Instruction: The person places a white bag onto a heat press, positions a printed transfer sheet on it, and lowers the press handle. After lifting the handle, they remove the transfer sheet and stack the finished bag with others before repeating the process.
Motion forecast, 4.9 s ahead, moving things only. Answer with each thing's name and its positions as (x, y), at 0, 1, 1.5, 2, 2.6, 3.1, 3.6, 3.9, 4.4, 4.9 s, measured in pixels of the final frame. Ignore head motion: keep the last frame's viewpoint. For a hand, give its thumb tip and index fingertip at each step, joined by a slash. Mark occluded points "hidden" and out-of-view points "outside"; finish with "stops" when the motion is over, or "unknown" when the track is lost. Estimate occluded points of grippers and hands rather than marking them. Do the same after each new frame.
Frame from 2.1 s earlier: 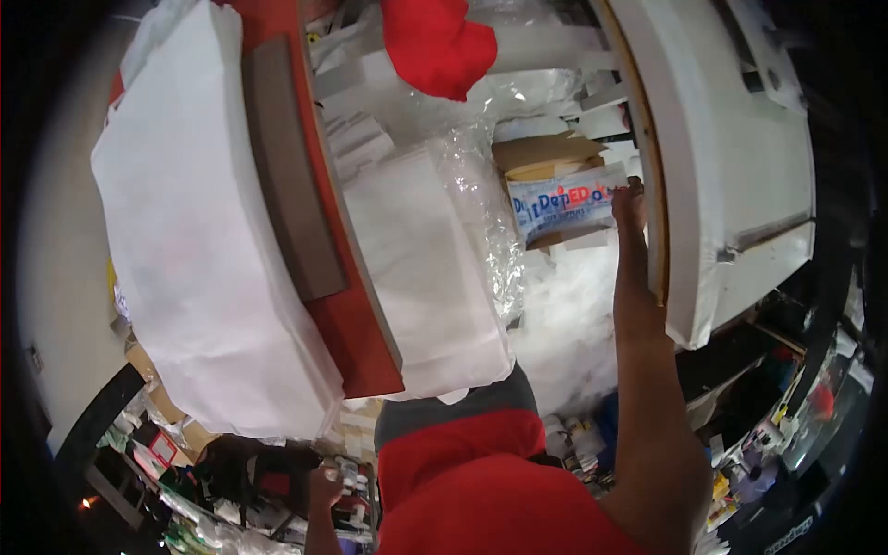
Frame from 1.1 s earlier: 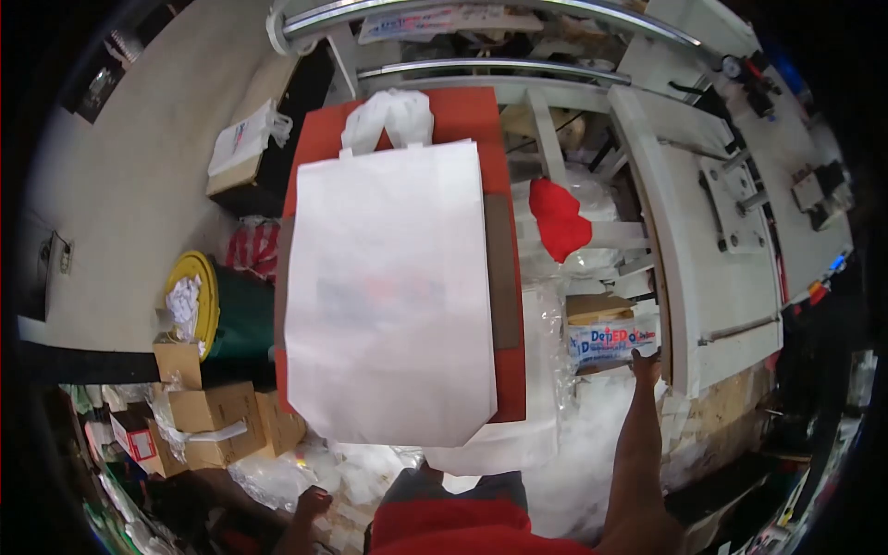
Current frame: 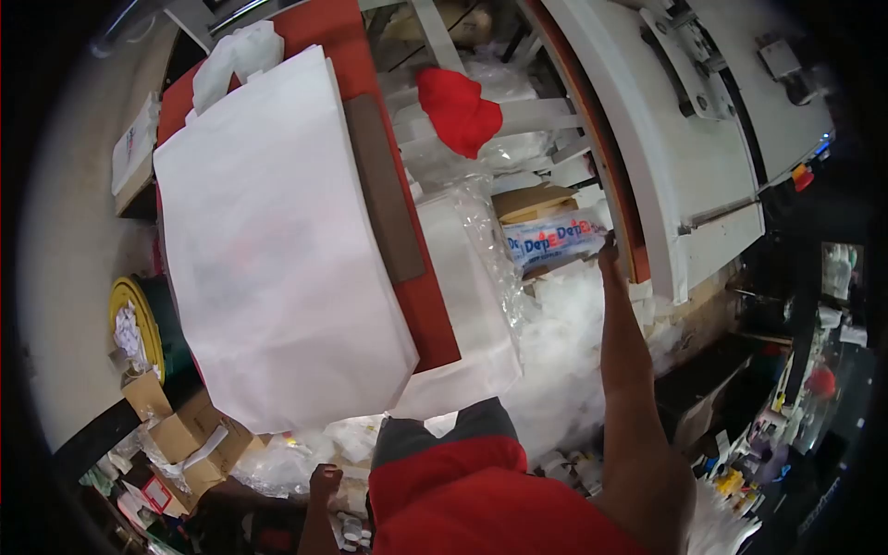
heat press head with control panel: (694, 97) (694, 97) (694, 97) (694, 97) (694, 97) (714, 74) (653, 75) (527, 85) (217, 214) (208, 244)
printed transfer sheet: (562, 236) (227, 269) (215, 271) (229, 267) (226, 270) (226, 270) (226, 270) (226, 270) hidden hidden
left hand: (340, 468)/(333, 465) (173, 406)/(167, 398) (171, 373)/(147, 350) (212, 347)/(185, 312) (182, 370)/(149, 338) (260, 453)/(249, 445) (315, 454)/(310, 448) (354, 458)/(352, 454) (418, 474)/(417, 474) (445, 487)/(447, 484)
right hand: (601, 232)/(608, 227) (261, 289)/(270, 268) (307, 215)/(316, 209) (301, 312)/(298, 269) (332, 321)/(339, 281) (759, 190)/(771, 190) (716, 268)/(743, 246) (597, 377)/(637, 332) (370, 496)/(271, 512) (674, 332)/(681, 317)

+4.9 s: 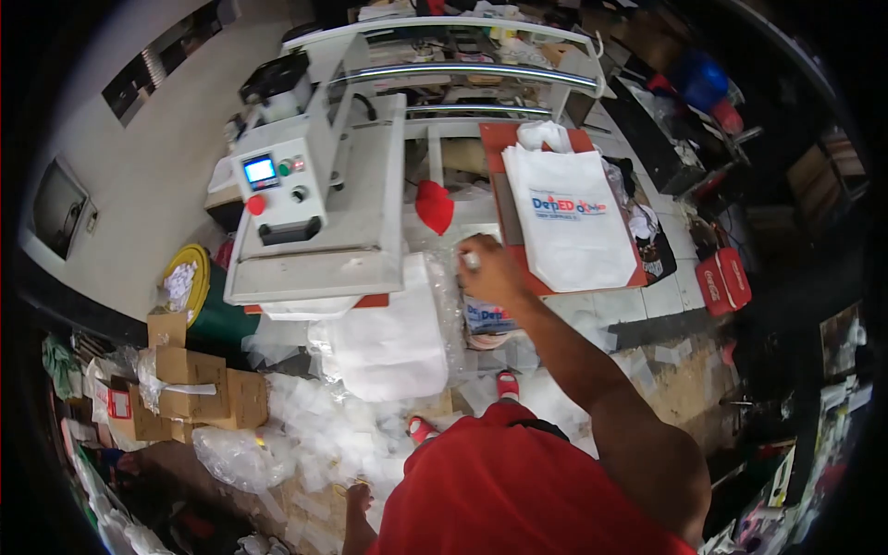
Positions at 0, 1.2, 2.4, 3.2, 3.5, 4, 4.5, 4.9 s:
printed transfer sheet: (566, 207) (551, 234) hidden hidden hidden hidden hidden hidden
white tote bag: (391, 340) (391, 340) (395, 327) (666, 121) (579, 201) (569, 219) stops
left hand: (367, 483)/(370, 483) (449, 451)/(446, 451) (414, 512)/(411, 511) (611, 56)/(583, 12) (542, 207)/(542, 185) (540, 232)/(533, 209) (476, 367)/(468, 356) (442, 509)/(439, 508)
right hand: (462, 254)/(465, 247) (583, 274)/(581, 268) (433, 304)/(446, 299) (736, 99)/(740, 89) (628, 182)/(625, 174) (613, 211)/(611, 201) (601, 315)/(602, 317) (528, 296)/(532, 287)

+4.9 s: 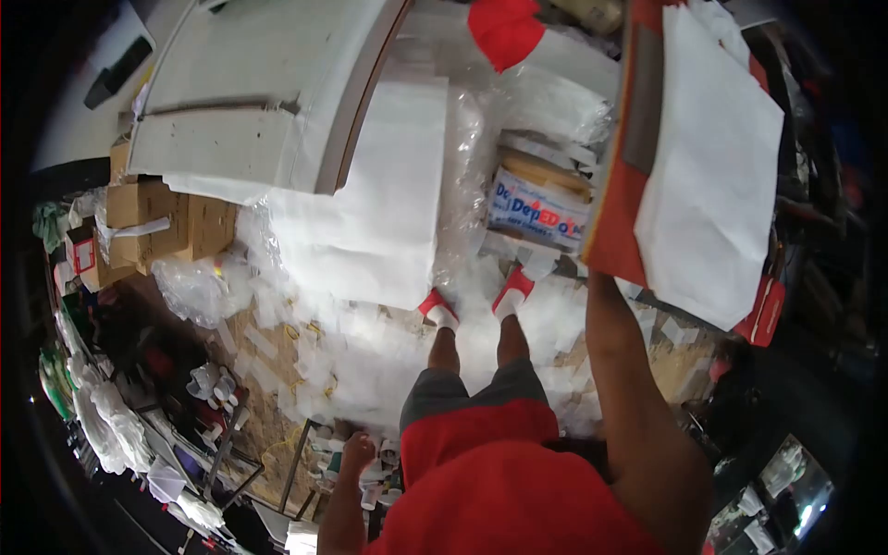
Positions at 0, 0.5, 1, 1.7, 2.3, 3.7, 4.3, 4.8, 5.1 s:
heat press head with control panel: (243, 76) (243, 76) (243, 76) (243, 76) (243, 76) (243, 76) outside outside outside
printed transfer sheet: (548, 215) (548, 216) (533, 210) (744, 172) (761, 176) (740, 168) stops
right hand: (588, 217)/(600, 206) (601, 231)/(613, 215) (631, 252)/(637, 239) (791, 204)/(789, 193) (757, 237)/(770, 218) unknown

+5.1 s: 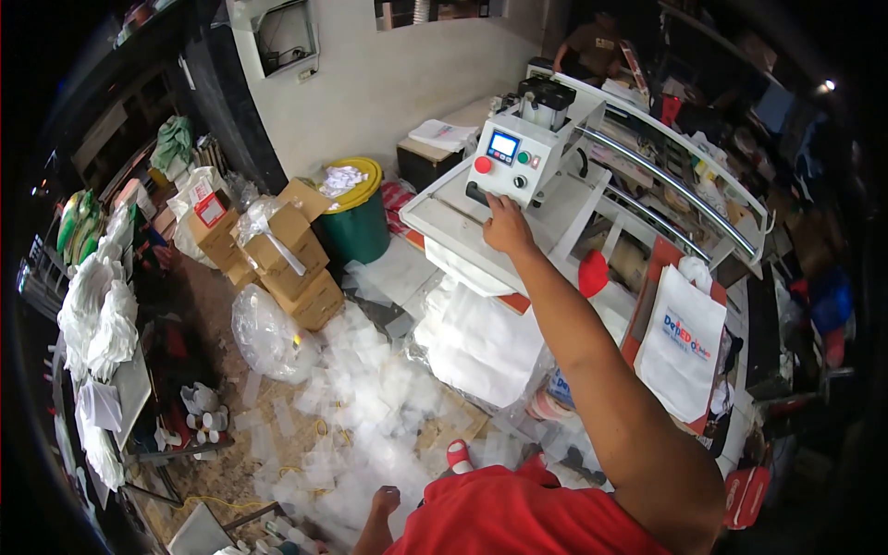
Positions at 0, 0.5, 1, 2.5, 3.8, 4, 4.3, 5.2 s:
heat press head with control panel: (506, 183) (575, 226) (678, 291) (701, 307) stops
printed transfer sheet: hidden (501, 214) (501, 214) (503, 208) (339, 302) hidden hidden hidden
white tote bag: (483, 347) (483, 347) (483, 347) (483, 347) (483, 347) (483, 347) (491, 343) (524, 169)
left hand: (397, 486)/(395, 487) (399, 472)/(400, 471) (440, 408)/(438, 406) (476, 199)/(472, 200) (342, 335)/(332, 335) (334, 380)/(326, 387) (347, 351)/(342, 353) (456, 113)/(460, 92)
right hand: (492, 217)/(491, 190) (568, 257)/(577, 240) (667, 318)/(682, 318) (712, 350)/(720, 351) (542, 342)/(564, 344) (509, 354)/(536, 362) (533, 359)/(548, 366) (673, 216)/(684, 213)

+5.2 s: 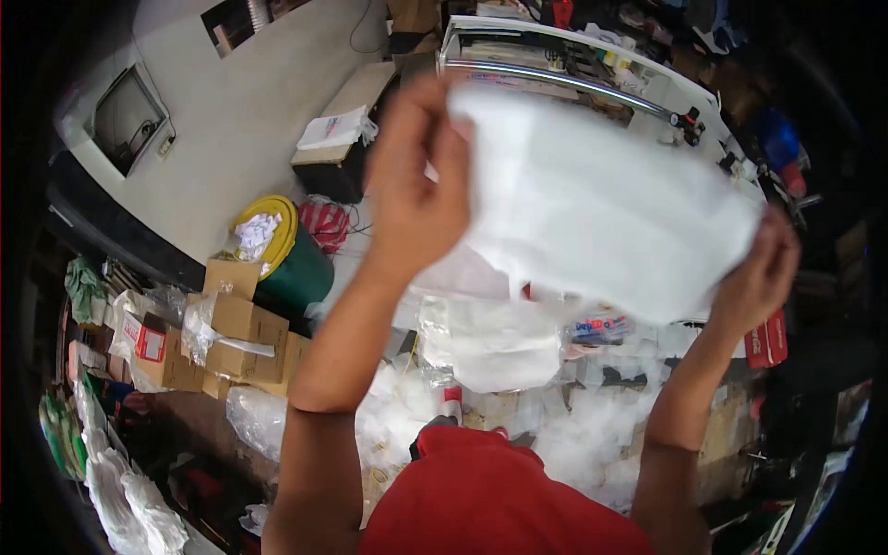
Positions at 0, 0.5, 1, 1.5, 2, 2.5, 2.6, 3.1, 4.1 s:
stack of white tote bags: (465, 275) (465, 275) (465, 275) (465, 275) hidden hidden hidden hidden (432, 206)
white tote bag: (604, 208) (462, 139) (467, 217) (470, 228) (470, 228) (470, 228) (470, 228) (470, 228) (517, 218)
left hand: (464, 142)/(455, 99) (381, 155)/(403, 156) (411, 219)/(412, 205) (363, 249)/(359, 241) (410, 447)/(403, 446) (424, 424)/(417, 420) (420, 421)/(414, 418) (387, 407)/(382, 404) (414, 225)/(390, 226)
right hand: (762, 225)/(762, 211) (546, 166)/(543, 158) (516, 229)/(517, 223) (587, 283)/(585, 284) (615, 311)/(629, 302) (619, 305)/(622, 303) (618, 306)/(621, 303) (617, 314)/(620, 314) (562, 236)/(568, 235)

